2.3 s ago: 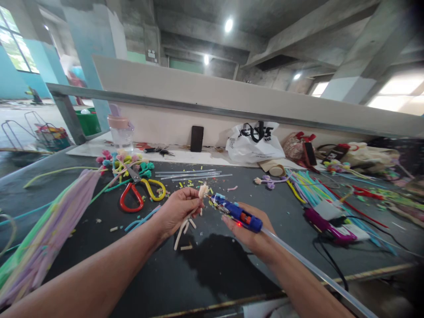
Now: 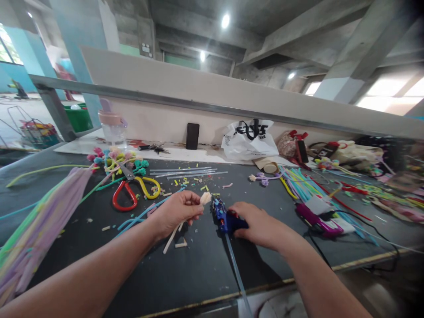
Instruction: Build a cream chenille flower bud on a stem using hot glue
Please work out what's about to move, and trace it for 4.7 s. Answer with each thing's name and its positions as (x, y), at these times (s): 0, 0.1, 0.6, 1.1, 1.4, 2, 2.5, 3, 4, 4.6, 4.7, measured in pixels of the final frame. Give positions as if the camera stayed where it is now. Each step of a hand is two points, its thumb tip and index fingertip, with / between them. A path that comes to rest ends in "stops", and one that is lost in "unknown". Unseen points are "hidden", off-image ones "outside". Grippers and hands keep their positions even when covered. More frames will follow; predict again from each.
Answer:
blue hot glue gun: (224, 220) (221, 229) stops
cream chenille flower bud on stem: (199, 204) (202, 206) (207, 211) (208, 213) (207, 212) (207, 212) (197, 203) (192, 199) (208, 214) stops
short cream chenille piece: hidden hidden hidden hidden hidden hidden hidden (186, 224) (213, 211) stops
left hand: (207, 209)/(202, 207) (209, 211)/(204, 210) (212, 218)/(209, 217) (211, 218)/(208, 219) (210, 217)/(207, 219) (210, 215)/(207, 219) (203, 204)/(199, 207) (198, 196)/(195, 200) (203, 221)/(208, 223) (205, 220)/(207, 224) (206, 218)/(208, 224)
right hand: (236, 227)/(227, 213) (233, 212)/(227, 205) (221, 209)/(219, 211) (221, 209)/(220, 213) (220, 209)/(218, 213) (219, 208)/(217, 213) (227, 203)/(225, 205) (188, 247)/(187, 248) (222, 207)/(217, 211) (226, 210)/(215, 215) (225, 210)/(214, 214)

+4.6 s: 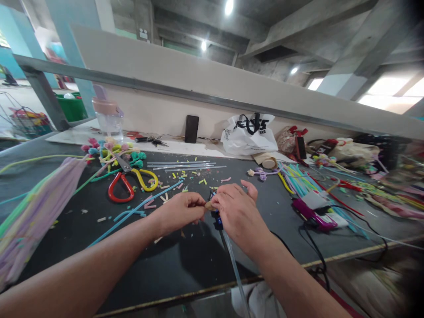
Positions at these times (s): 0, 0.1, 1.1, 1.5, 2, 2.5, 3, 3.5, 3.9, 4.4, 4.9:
cream chenille flower bud on stem: (207, 207) (206, 206) (203, 205) (203, 211) (198, 211) (205, 210) (202, 211) (202, 211) (205, 208) (206, 209) (204, 206)
left hand: (203, 212)/(205, 216) (204, 211)/(206, 216) (207, 201)/(205, 209) (209, 207)/(206, 214) (205, 207)/(204, 212) (205, 210)/(205, 214) (211, 205)/(206, 216) (211, 206)/(206, 216) (211, 208)/(208, 215) (211, 212)/(207, 219) (211, 200)/(211, 213)
right hand: (225, 203)/(214, 207) (224, 203)/(212, 207) (210, 209)/(207, 197) (212, 207)/(212, 206) (209, 207)/(209, 208) (206, 207)/(205, 203) (209, 207)/(211, 203) (211, 210)/(208, 205) (212, 208)/(211, 206) (209, 208)/(210, 209) (219, 195)/(213, 188)

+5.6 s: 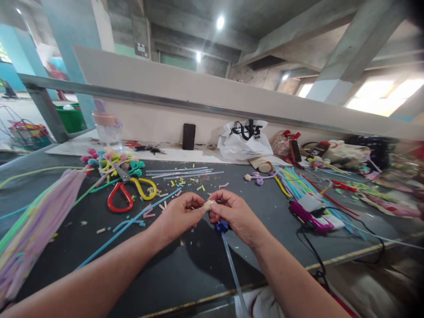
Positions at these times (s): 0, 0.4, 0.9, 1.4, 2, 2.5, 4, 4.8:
cream chenille flower bud on stem: (207, 207) (206, 208) (205, 207) (204, 205) (198, 208) (198, 209) (196, 212) (196, 216)
left hand: (211, 208)/(206, 208) (208, 209)/(203, 214) (206, 210)/(204, 206) (206, 206)/(203, 207) (201, 203)/(202, 209) (202, 207)/(201, 210) (205, 212)/(199, 214) (204, 202)/(205, 219)

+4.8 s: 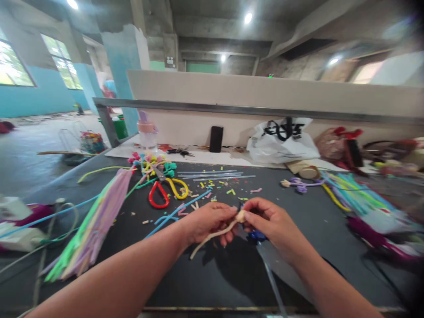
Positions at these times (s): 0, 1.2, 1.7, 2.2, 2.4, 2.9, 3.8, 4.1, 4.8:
cream chenille flower bud on stem: (233, 223) (246, 215) (245, 216) (245, 215) (244, 216) (247, 216) (240, 225) (241, 225) (244, 220)
left hand: (241, 209)/(242, 227) (248, 220)/(242, 219) (251, 221)/(241, 222) (238, 220)/(241, 221) (245, 219)/(241, 216) (247, 220)/(243, 222) (247, 216)/(243, 224) (249, 220)/(242, 225) (248, 216)/(243, 223)
right hand: (243, 215)/(245, 214) (253, 219)/(250, 212) (248, 220)/(249, 217) (246, 217)/(248, 210) (248, 217)/(249, 212) (248, 219)/(248, 215) (251, 224)/(247, 215) (253, 228)/(247, 214) (262, 211)/(254, 195)

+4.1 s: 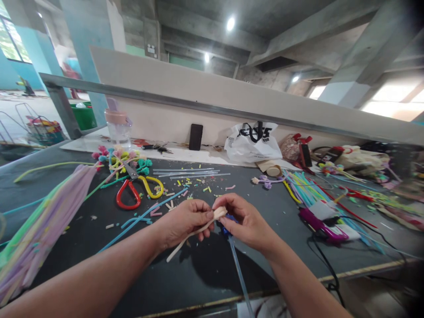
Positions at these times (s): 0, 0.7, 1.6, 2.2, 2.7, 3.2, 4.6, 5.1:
blue hot glue gun: (227, 227) (227, 227) (227, 227) (234, 223) (241, 214) (281, 187) (238, 196) (247, 193)
cream chenille flower bud on stem: (211, 220) (214, 215) (189, 192) (189, 189) (188, 191) (188, 191) (190, 192) (185, 191)
left hand: (218, 214)/(213, 219) (218, 210)/(213, 218) (190, 184)/(198, 193) (190, 185)/(193, 187) (190, 187)/(193, 187) (191, 189)/(192, 186) (193, 190)/(193, 186) (187, 187)/(188, 184)
right hand: (223, 221)/(217, 209) (230, 205)/(225, 190) (239, 199)/(240, 205) (251, 232)/(246, 217) (252, 224)/(250, 218) (249, 204)/(240, 197) (228, 211)/(226, 212) (235, 207)/(230, 207)

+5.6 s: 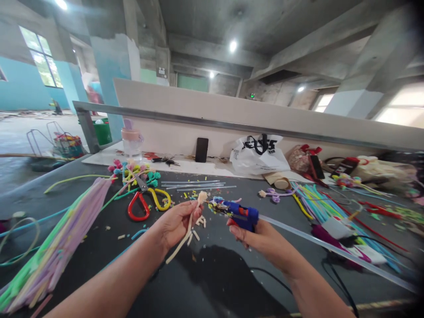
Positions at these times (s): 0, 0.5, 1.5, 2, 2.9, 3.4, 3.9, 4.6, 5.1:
blue hot glue gun: (240, 213) (238, 214) (239, 214) (234, 216) (228, 236) (220, 240) stops
short cream chenille piece: hidden hidden hidden hidden hidden hidden (199, 227) (209, 221) (210, 218)
right hand: (230, 227)/(229, 227) (227, 228)/(231, 230) (232, 227)/(233, 228) (233, 229)/(234, 218) (251, 226)/(244, 226) (204, 232)/(203, 236) (205, 238)/(201, 238) (212, 223)/(213, 231) (210, 222)/(212, 229)

